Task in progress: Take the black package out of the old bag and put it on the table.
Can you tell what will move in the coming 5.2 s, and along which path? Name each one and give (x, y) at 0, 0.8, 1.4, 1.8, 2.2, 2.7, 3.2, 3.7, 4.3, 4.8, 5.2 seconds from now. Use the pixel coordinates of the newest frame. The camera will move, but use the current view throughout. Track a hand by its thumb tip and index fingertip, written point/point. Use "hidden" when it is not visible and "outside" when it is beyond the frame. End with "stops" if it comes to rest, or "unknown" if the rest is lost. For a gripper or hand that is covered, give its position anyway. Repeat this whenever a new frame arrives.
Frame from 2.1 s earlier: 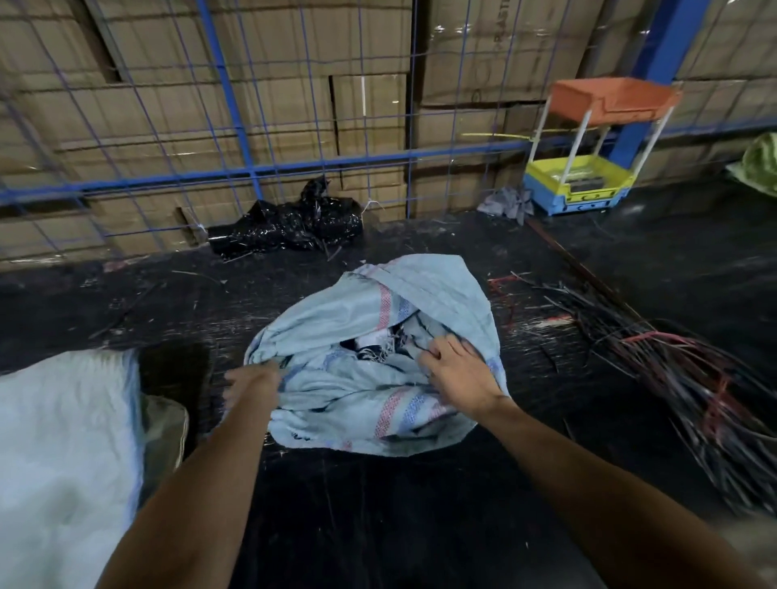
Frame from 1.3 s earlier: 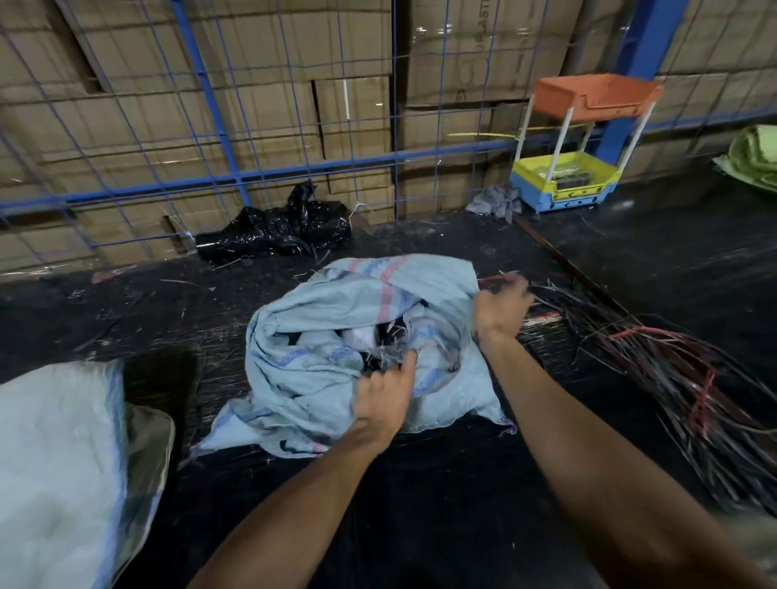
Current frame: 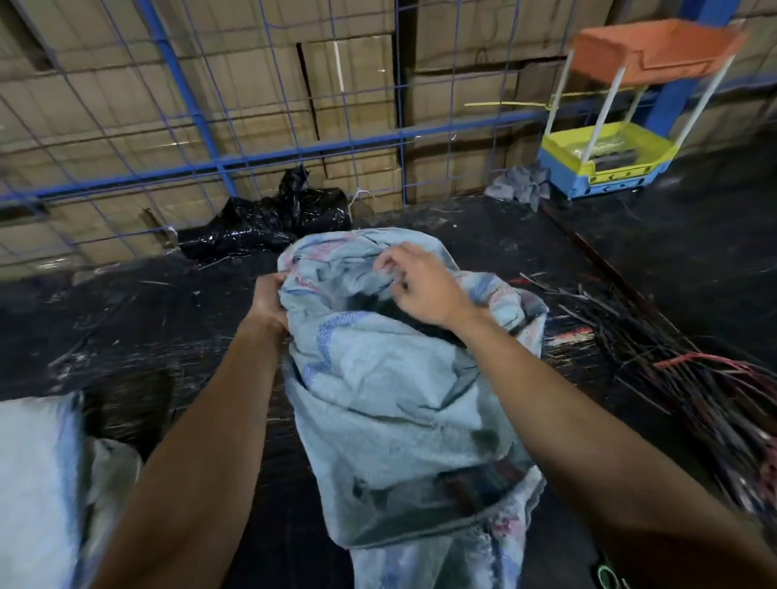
light blue woven sack: (407, 389) (356, 477) (366, 511) (373, 522) (384, 515) (421, 457) (459, 356) (460, 376) stops
black wrapped package: hidden (372, 446) (372, 446) (372, 446) (372, 446) (372, 446) (372, 446) (372, 446) (410, 372) (307, 393) (219, 492)
black wrapped package: hidden (340, 529) (340, 529) (340, 529) (340, 529) (340, 529) (340, 529) (438, 349) (448, 352) (362, 390) (265, 491)
left hand: (310, 278)/(328, 272) (268, 491)/(259, 487) (352, 508)/(348, 527) (364, 542)/(358, 561) (340, 504)/(325, 514) (357, 406)/(314, 393) (405, 282)/(380, 269) (395, 433)/(381, 426) (438, 379)/(388, 349) (270, 416)/(299, 394) (211, 508)/(171, 471)
right hand: (395, 287)/(377, 266) (422, 379)/(413, 384) (416, 526)/(424, 516) (416, 450)/(405, 458) (456, 455)/(496, 405) (500, 421)/(522, 388) (540, 359)/(579, 331) (430, 340)/(440, 317) (454, 333)/(462, 332) (393, 341)/(361, 347) (253, 478)/(292, 429)

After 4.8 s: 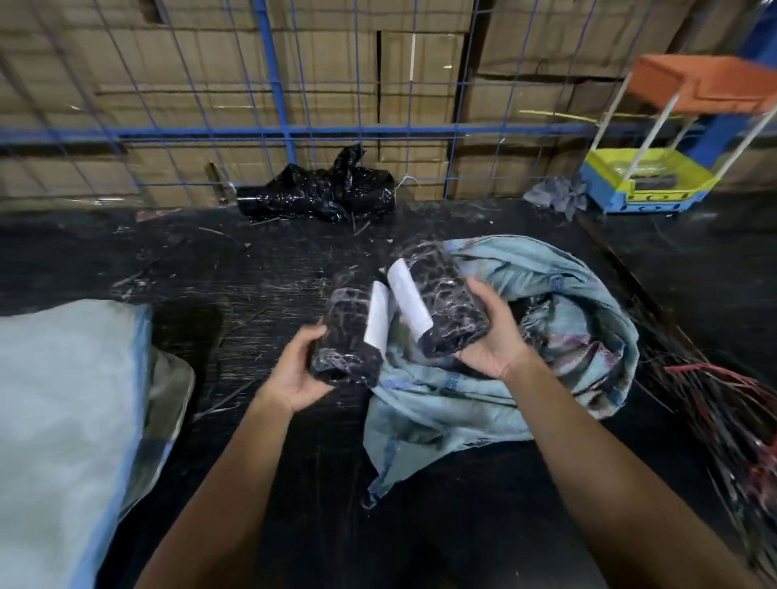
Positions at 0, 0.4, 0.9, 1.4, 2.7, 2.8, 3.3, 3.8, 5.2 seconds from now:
black wrapped package: (352, 334) (259, 410) stops
black wrapped package: (437, 299) (312, 402) (331, 403) stops
black wrapped package: hidden hidden hidden (429, 311) (373, 313) (335, 340) (243, 498) (256, 498) (256, 498)
black wrapped package: hidden hidden (446, 332) (470, 322) (447, 310) (424, 315) (317, 487) stops
left hand: (339, 328)/(353, 325) (259, 414)/(228, 378) (338, 362)/(341, 340) (444, 326)/(439, 312) (369, 318)/(360, 288) (326, 345)/(317, 313) (239, 510)/(216, 498) (335, 398)/(344, 396) (463, 287)/(441, 260)
right hand: (454, 280)/(418, 289) (303, 390)/(336, 360) (392, 345)/(384, 359) (488, 343)/(481, 315) (441, 319)/(470, 300) (419, 328)/(444, 305) (325, 491)/(345, 453) (429, 358)/(422, 359) (475, 306)/(478, 280)

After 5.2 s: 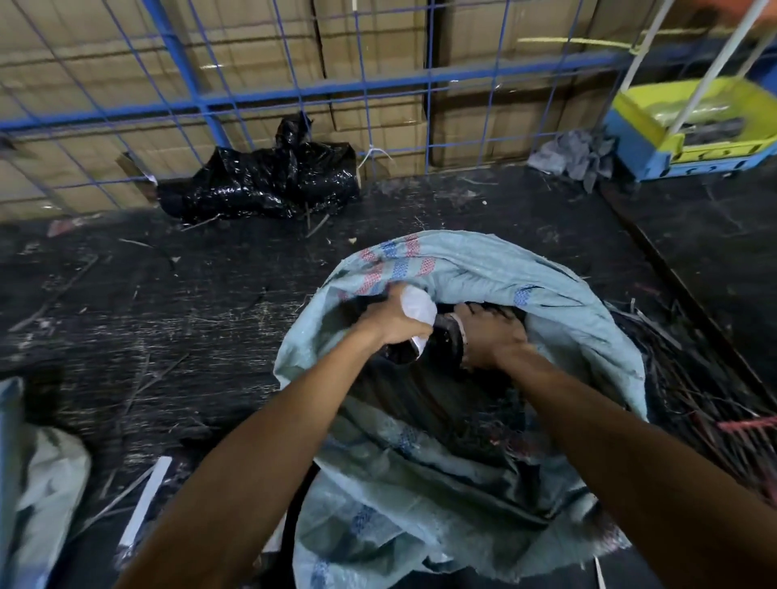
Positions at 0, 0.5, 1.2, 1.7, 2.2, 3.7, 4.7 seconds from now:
black wrapped package: (410, 323) (218, 351) (161, 424) (118, 450) stops
black wrapped package: (454, 338) (318, 370) (230, 427) (238, 421) stops
black wrapped package: hidden hidden hidden hidden (534, 362) (209, 426) (196, 460)
left hand: (429, 332)/(403, 285) (196, 376)/(200, 333) (169, 443)/(169, 401) (291, 377)/(306, 374) (512, 398)/(501, 376) (141, 445)/(151, 437) (435, 392)/(441, 396)
right hand: (450, 351)/(457, 310) (297, 383)/(307, 348) (231, 450)/(226, 411) (425, 375)/(418, 349) (532, 389)/(551, 349) (194, 431)/(219, 408) (492, 377)/(501, 350)

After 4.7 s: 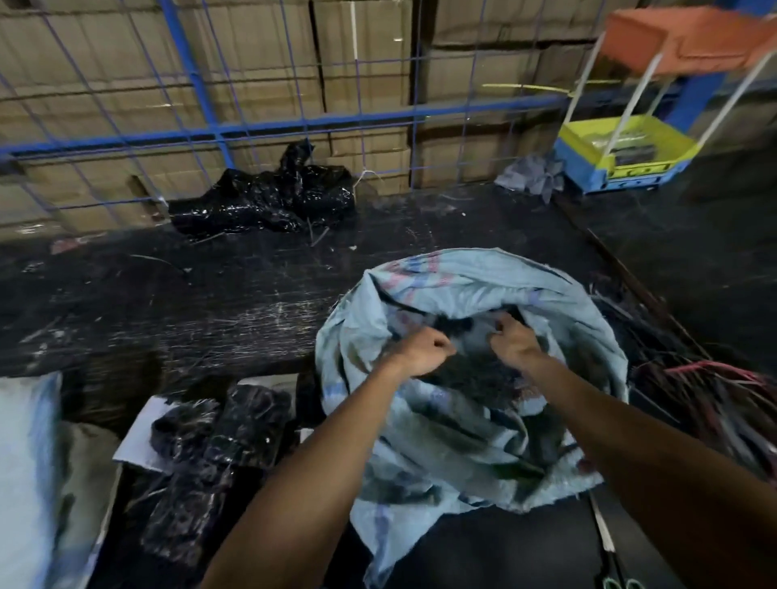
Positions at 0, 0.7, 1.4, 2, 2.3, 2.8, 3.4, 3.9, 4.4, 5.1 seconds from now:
light blue woven sack: (471, 383) (471, 383) (471, 383) (471, 383) (471, 383) (471, 383) (471, 383) (484, 423) (499, 455) (500, 418)
black wrapped package: hidden (471, 279) (483, 342) (436, 381) (398, 381) (116, 502) (119, 557) (97, 553) stops
black wrapped package: hidden hidden hidden (545, 368) (479, 370) (315, 430) (224, 521) stops
black wrapped package: hidden hidden hidden hidden hidden hidden hidden hidden (535, 443) (575, 403)
left hand: (452, 347)/(455, 352) (461, 263)/(450, 248) (496, 365)/(473, 317) (472, 370)/(430, 348) (416, 372)/(386, 341) (112, 489)/(101, 472) (140, 559)/(57, 558) (357, 436)/(372, 415) (480, 533)/(479, 501) (455, 452)/(433, 388)
right hand: (492, 338)/(496, 319) (477, 297)/(486, 263) (559, 331)/(564, 320) (541, 388)/(524, 363) (461, 378)/(485, 361) (327, 453)/(329, 424) (224, 520)/(230, 461) (464, 439)/(435, 424) (547, 464)/(547, 406) (584, 387)/(586, 393)

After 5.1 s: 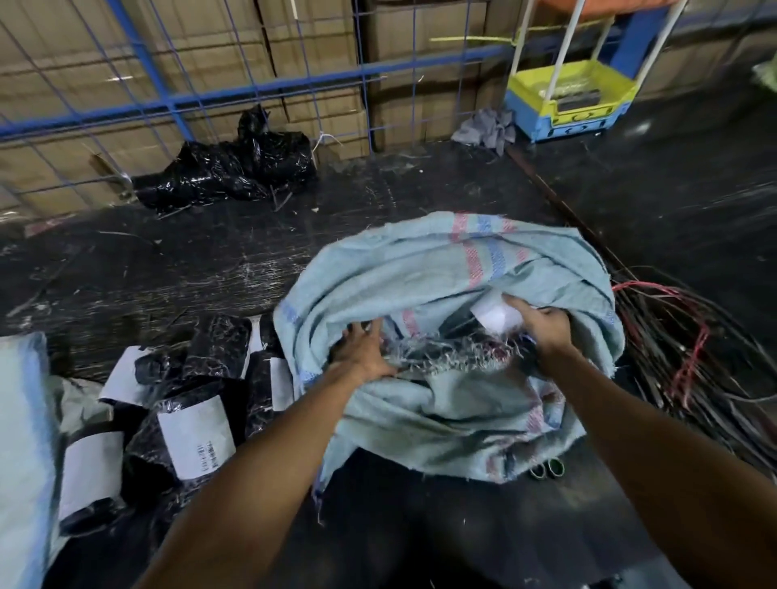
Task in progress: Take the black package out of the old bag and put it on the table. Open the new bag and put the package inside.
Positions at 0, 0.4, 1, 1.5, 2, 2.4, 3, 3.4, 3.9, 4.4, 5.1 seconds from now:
light blue woven sack: (449, 346) (438, 357) (448, 299) (449, 323) (458, 323) stops
white striped sack with label: (24, 455) (24, 455) (24, 455) (24, 455) (24, 455) (24, 455) (24, 455) (24, 455) (24, 455) (24, 455) (1, 501)
black wrapped package: hidden hidden (464, 257) (464, 257) (473, 239) (464, 257) (309, 339) (246, 492) (317, 475) (319, 466) (319, 466)
black wrapped package: (498, 316) (485, 336) (507, 281) (491, 312) (491, 272) (483, 275) (414, 310) (339, 448) (378, 491) (376, 520) hidden
left hand: (399, 368)/(380, 318) (410, 400)/(401, 395) (384, 150)/(380, 155) (424, 237)/(417, 238) (465, 282)/(444, 270) (463, 289)/(441, 278) (318, 277)/(328, 287) (289, 422)/(273, 416) (324, 474)/(302, 432) (193, 557)/(193, 538) outside
right hand: (501, 299)/(509, 308) (474, 310)/(487, 337) (508, 251)/(515, 250) (491, 321)/(492, 308) (495, 280)/(495, 266) (476, 288)/(488, 278) (420, 294)/(416, 296) (339, 425)/(348, 395) (388, 487)/(382, 437) (297, 454)/(291, 430) outside

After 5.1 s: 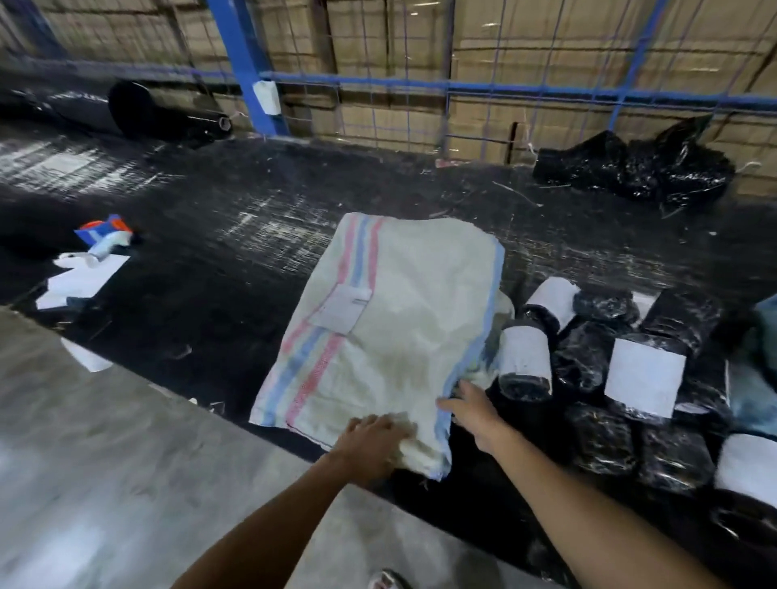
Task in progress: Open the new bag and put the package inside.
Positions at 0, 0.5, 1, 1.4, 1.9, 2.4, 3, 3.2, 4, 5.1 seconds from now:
white striped sack with label: (388, 334) (393, 303) (377, 310) (368, 241) (294, 43) (351, 194) stops
white striped woven sack: (495, 340) (462, 375) (483, 333) (438, 229) (422, 86) (421, 222) (367, 313) (362, 326) (353, 275) (345, 300)
left hand: (396, 464)/(411, 426) (387, 311)/(396, 286) (369, 378)/(362, 376) (350, 281)/(355, 275) (329, 149)/(322, 167) (357, 193)/(371, 180) (270, 292)/(296, 277) (257, 307)/(268, 298) (302, 137)/(308, 123) (328, 150)/(336, 148)
right hand: (436, 401)/(447, 390) (433, 340)/(464, 355) (444, 346)/(445, 348) (420, 206)/(411, 194) (368, 12)/outside (395, 131)/(393, 87) (375, 243)/(392, 205) (380, 269)/(391, 267) (418, 157)/(410, 138) (381, 186)/(399, 177)

